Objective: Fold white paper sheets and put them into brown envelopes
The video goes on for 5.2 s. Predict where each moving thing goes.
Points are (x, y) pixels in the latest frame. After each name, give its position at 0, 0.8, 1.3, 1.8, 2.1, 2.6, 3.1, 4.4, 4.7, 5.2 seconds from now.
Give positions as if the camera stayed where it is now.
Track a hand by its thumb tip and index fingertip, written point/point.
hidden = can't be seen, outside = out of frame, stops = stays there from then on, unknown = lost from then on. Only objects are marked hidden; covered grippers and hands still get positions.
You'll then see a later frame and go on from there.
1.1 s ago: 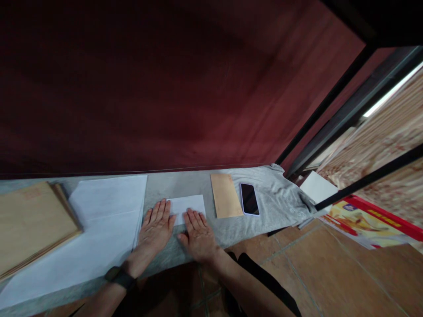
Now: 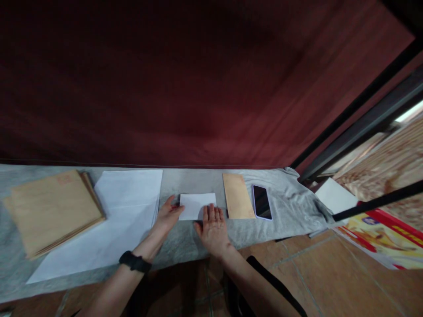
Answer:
left hand: (184, 206)/(179, 197) (190, 208)/(188, 201) (178, 209)/(181, 196) (178, 208)/(180, 194) (204, 217)/(204, 202) (194, 218)/(190, 202) (206, 216)/(207, 202) (191, 216)/(184, 201) (197, 228)/(197, 211) (190, 220)/(189, 205)
right hand: (197, 224)/(205, 208) (213, 201)/(212, 202) (213, 213)/(213, 217) (195, 222)/(199, 205) (200, 222)/(199, 207) (205, 213)/(209, 200) (208, 218)/(208, 203) (206, 219)/(211, 205) (201, 217)/(203, 203) (200, 214)/(204, 200)

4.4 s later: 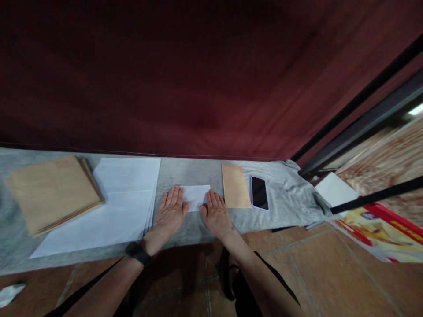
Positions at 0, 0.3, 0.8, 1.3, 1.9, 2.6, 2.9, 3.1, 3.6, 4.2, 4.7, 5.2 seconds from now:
folded white paper: (194, 198) (192, 198) (192, 198) (194, 196) (193, 198) (193, 199) (193, 200) (193, 200) (192, 198) (193, 199) (192, 201) (205, 185)
left hand: (188, 204)/(182, 190) (193, 215)/(194, 200) (187, 208)/(187, 194) (191, 205)/(191, 192) (187, 207)/(184, 193) (188, 208)/(186, 193) (188, 208)/(185, 194) (184, 208)/(184, 193) (193, 208)/(196, 194) (183, 202)/(179, 189) (177, 198)/(169, 188) (180, 190)/(180, 186)
right hand: (203, 207)/(208, 194) (198, 205)/(200, 192) (197, 202)/(201, 189) (198, 202)/(204, 189) (202, 207)/(206, 192) (195, 220)/(201, 202) (198, 222)/(205, 203) (198, 224)/(206, 204) (198, 223)/(207, 205) (198, 219)/(207, 202) (193, 216)/(200, 200) (212, 190)/(202, 190)

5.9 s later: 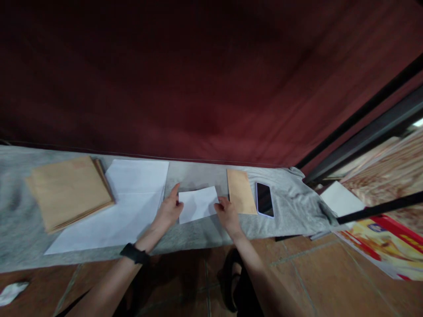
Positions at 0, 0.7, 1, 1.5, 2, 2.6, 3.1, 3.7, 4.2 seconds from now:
left hand: (182, 203)/(179, 185) (205, 219)/(205, 204) (204, 219)/(203, 203) (194, 215)/(194, 200) (194, 213)/(190, 197) (195, 214)/(190, 198) (192, 219)/(191, 204) (194, 232)/(192, 212) (191, 230)/(188, 211)
right hand: (216, 205)/(214, 200) (217, 211)/(215, 201) (218, 208)/(219, 200) (200, 211)/(204, 197) (200, 211)/(206, 197) (200, 212)/(206, 197) (200, 211)/(206, 197) (208, 222)/(214, 207) (198, 224)/(199, 209)

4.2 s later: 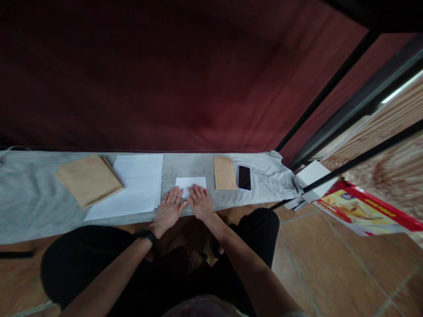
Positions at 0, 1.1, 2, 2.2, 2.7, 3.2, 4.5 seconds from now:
left hand: (184, 203)/(182, 191) (190, 195)/(189, 184) (192, 189)/(188, 180) (188, 190)/(182, 180) (185, 190)/(181, 181) (182, 194)/(175, 183) (187, 197)/(182, 187)
right hand: (189, 199)/(190, 189) (193, 190)/(193, 183) (196, 190)/(200, 180) (198, 190)/(204, 181) (192, 191)/(196, 181) (195, 193)/(201, 182) (194, 199)/(198, 188)

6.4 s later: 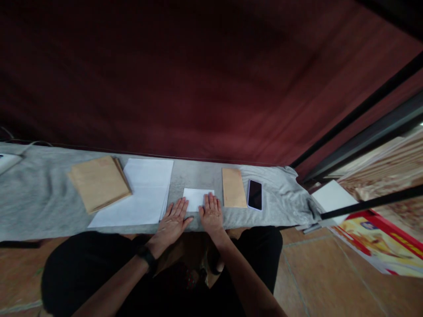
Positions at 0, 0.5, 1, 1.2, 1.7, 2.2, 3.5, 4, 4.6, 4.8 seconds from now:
left hand: (191, 219)/(188, 203) (192, 221)/(188, 205) (203, 211)/(202, 198) (201, 208)/(201, 196) (195, 207)/(195, 195) (193, 213)/(192, 200) unknown
right hand: (201, 208)/(207, 196) (202, 219)/(206, 205) (203, 219)/(208, 206) (203, 219)/(208, 206) (200, 210)/(202, 199) (200, 213)/(205, 200) (210, 201)/(212, 192) (194, 209)/(198, 197) (205, 212)/(206, 198) (203, 211)/(207, 198)

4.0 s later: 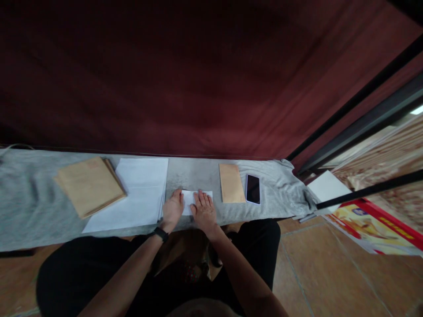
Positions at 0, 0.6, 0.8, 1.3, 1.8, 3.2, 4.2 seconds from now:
left hand: (182, 195)/(183, 193) (207, 209)/(204, 195) (202, 209)/(197, 195) (188, 210)/(183, 197) (187, 211)/(183, 197) (189, 210)/(188, 198) (193, 212)/(186, 197)
right hand: (192, 207)/(196, 194) (204, 208)/(205, 195) (202, 208)/(206, 195) (201, 207)/(206, 194) (195, 214)/(197, 201) (204, 216)/(198, 211) (201, 203)/(203, 191)

